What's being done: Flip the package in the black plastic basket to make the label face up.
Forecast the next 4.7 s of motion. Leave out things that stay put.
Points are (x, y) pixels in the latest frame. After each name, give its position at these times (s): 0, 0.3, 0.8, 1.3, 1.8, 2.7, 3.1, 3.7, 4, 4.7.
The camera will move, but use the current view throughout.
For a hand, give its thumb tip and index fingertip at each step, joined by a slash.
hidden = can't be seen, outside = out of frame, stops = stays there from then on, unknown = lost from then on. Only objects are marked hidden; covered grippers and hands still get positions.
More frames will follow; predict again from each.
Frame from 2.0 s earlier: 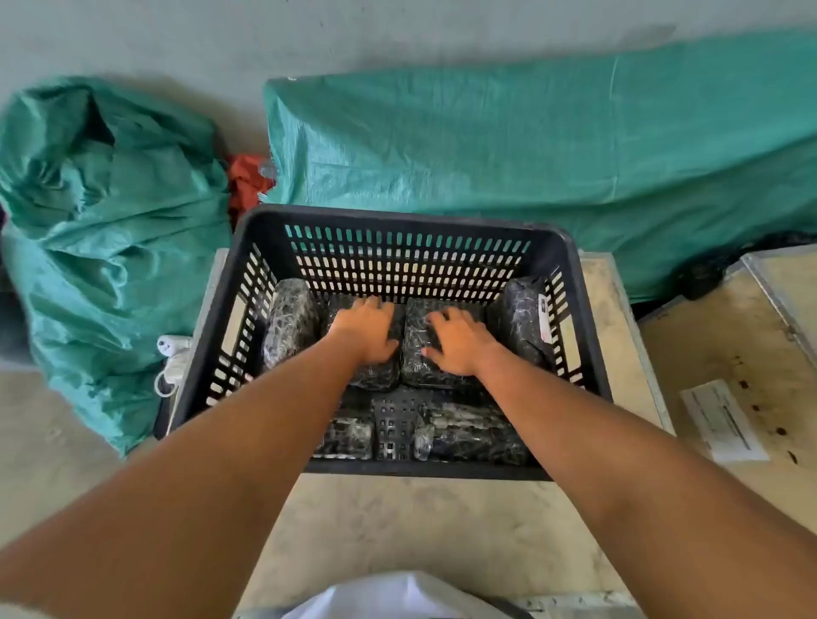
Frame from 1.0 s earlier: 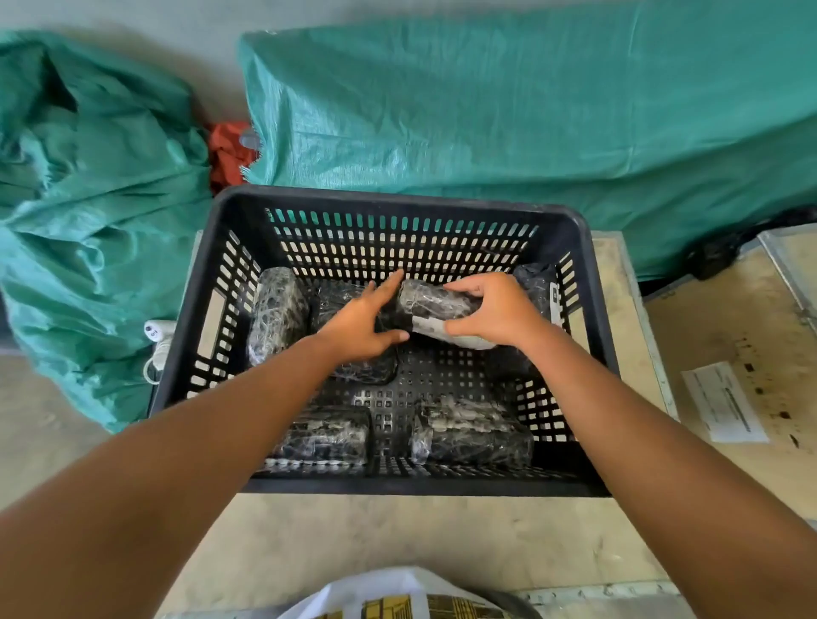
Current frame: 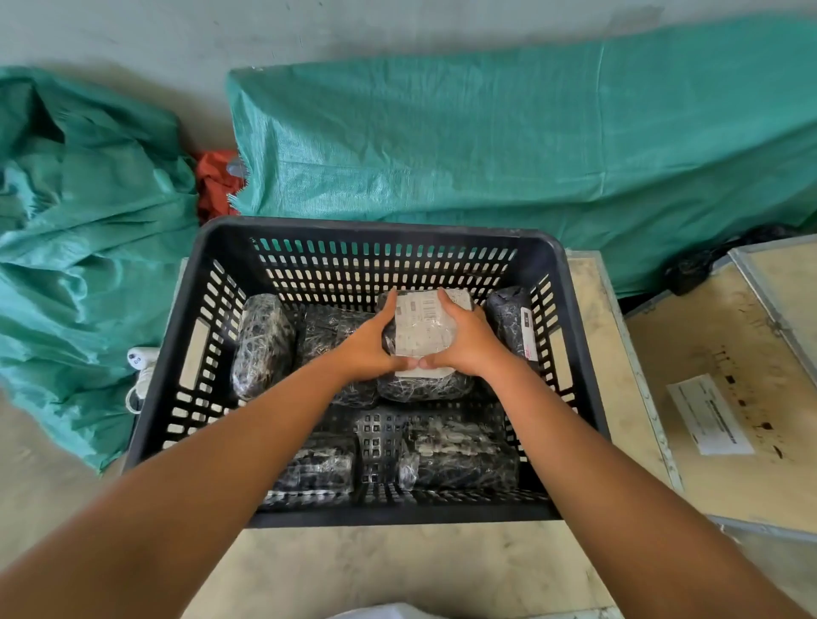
matte black package with red-printed label: (512, 328) (512, 328) (512, 328) (497, 336) (504, 342) (468, 312) (456, 306) (430, 341) (431, 339) (431, 398)
left hand: (416, 365)/(393, 291) (414, 373)/(402, 302) (413, 374)/(410, 321) (410, 382)/(423, 333) (444, 371)/(448, 317) (411, 284)/(389, 196) (438, 305)/(432, 237) (418, 351)/(415, 293) (419, 349)/(416, 293) (424, 484)/(446, 442)
right hand: (417, 369)/(443, 292) (426, 374)/(445, 297) (422, 362)/(442, 311) (469, 359)/(492, 300) (493, 325)/(502, 300) (494, 270)/(501, 227) (468, 309)/(480, 244) (438, 355)/(451, 300) (440, 355)/(452, 301) (486, 489)/(469, 457)

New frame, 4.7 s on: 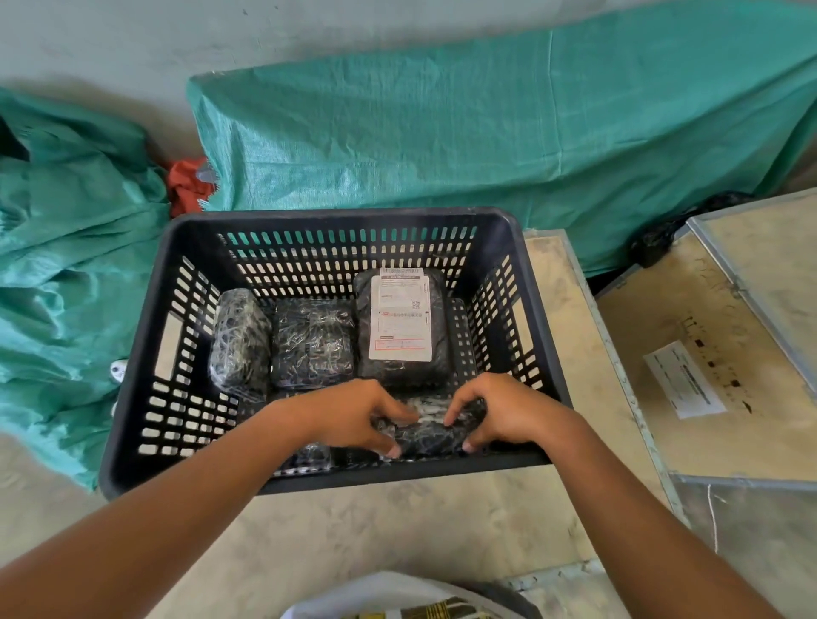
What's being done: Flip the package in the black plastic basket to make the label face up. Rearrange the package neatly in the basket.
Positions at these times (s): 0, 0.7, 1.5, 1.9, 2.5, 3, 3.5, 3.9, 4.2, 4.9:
taped black package with white label: (431, 428) (426, 406) (418, 289) (414, 291) (408, 312) stops
taped black package with white label: (313, 342) (313, 342) (313, 342) (313, 342) (313, 342) (313, 342) (313, 342) (312, 344) (314, 338) (282, 310)
left hand: (399, 451)/(420, 413) (404, 401)/(433, 365) (369, 284)/(337, 183) (389, 325)/(363, 234) (394, 343)/(373, 269) (396, 340)/(370, 272) (212, 307)/(216, 270) (191, 333)/(181, 284) (187, 328)/(173, 279) (187, 328)/(173, 281)
right hand: (460, 452)/(441, 424) (465, 371)/(445, 363) (446, 308)/(456, 233) (430, 296)/(445, 241) (418, 320)/(425, 265) (421, 320)/(429, 273) (303, 343)/(295, 314) (320, 393)/(298, 338) (320, 385)/(297, 332) (286, 325)/(286, 279)

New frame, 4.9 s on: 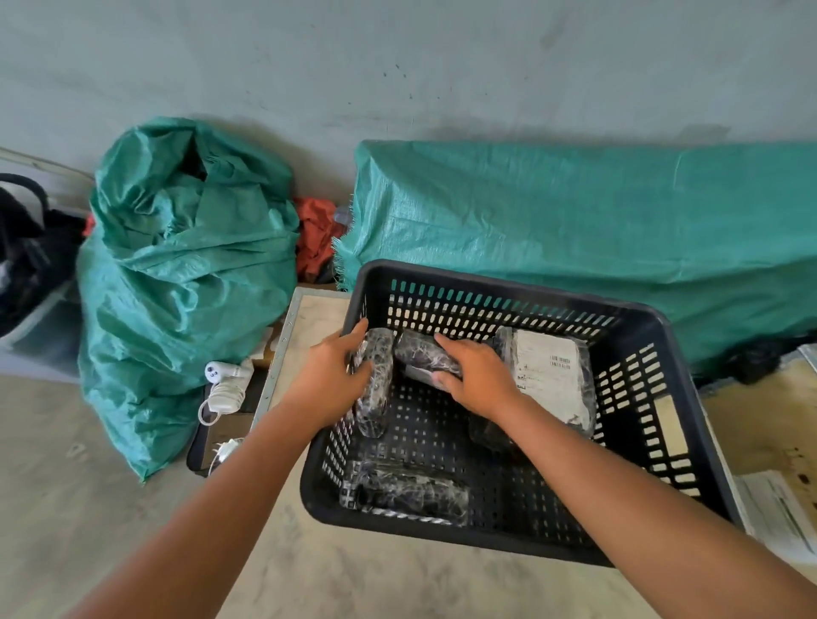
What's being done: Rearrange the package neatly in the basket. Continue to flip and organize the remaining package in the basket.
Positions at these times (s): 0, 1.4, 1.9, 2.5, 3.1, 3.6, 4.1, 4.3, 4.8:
taped black package with white label: (430, 357) (470, 368) (453, 375) (449, 382) (466, 417) stops
taped black package with white label: (374, 382) (374, 382) (374, 382) (374, 382) (374, 382) (383, 383) (426, 361) (459, 350) (468, 305)
left hand: (370, 360)/(364, 315) (445, 361)/(443, 312) (421, 397)/(428, 339) (415, 415)/(415, 363) (361, 337)/(361, 301) (356, 353)/(362, 306) (396, 355)/(415, 292) (430, 346)/(440, 263) (443, 319)/(440, 259)
right hand: (434, 372)/(438, 330) (466, 389)/(486, 327) (438, 429)/(464, 348) (456, 427)/(461, 375) (385, 370)/(404, 340) (365, 402)/(381, 359) (459, 344)/(450, 317) (515, 306)/(496, 286) (525, 322)/(525, 253)

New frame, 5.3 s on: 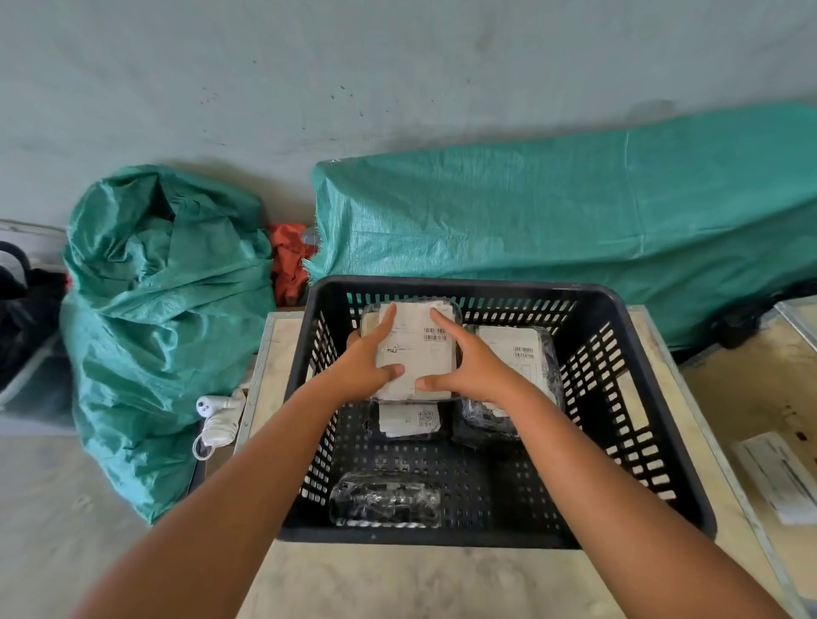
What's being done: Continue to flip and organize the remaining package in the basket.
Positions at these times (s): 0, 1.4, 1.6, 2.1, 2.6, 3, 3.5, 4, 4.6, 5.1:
taped black package with white label: (411, 350) (410, 383) (409, 383) (411, 420) stops
taped black package with white label: (387, 500) (387, 500) (387, 500) (387, 500) (395, 481) (400, 472) (402, 405) (430, 352) (414, 354) (413, 369)
left hand: (401, 366)/(392, 301) (397, 401)/(392, 351) (397, 401)/(395, 349) (392, 451)/(395, 395) (373, 513)/(392, 443) (382, 476)/(417, 431) (373, 388)/(401, 339) (390, 384)/(382, 279) (392, 379)/(378, 309) (395, 392)/(386, 330)
right hand: (415, 389)/(430, 314) (407, 415)/(431, 351) (411, 413)/(431, 350) (428, 470)/(417, 425) (428, 473)/(416, 458) (439, 460)/(421, 436) (442, 407)/(432, 365) (476, 350)/(473, 296) (420, 376)/(433, 312) (419, 389)/(437, 330)

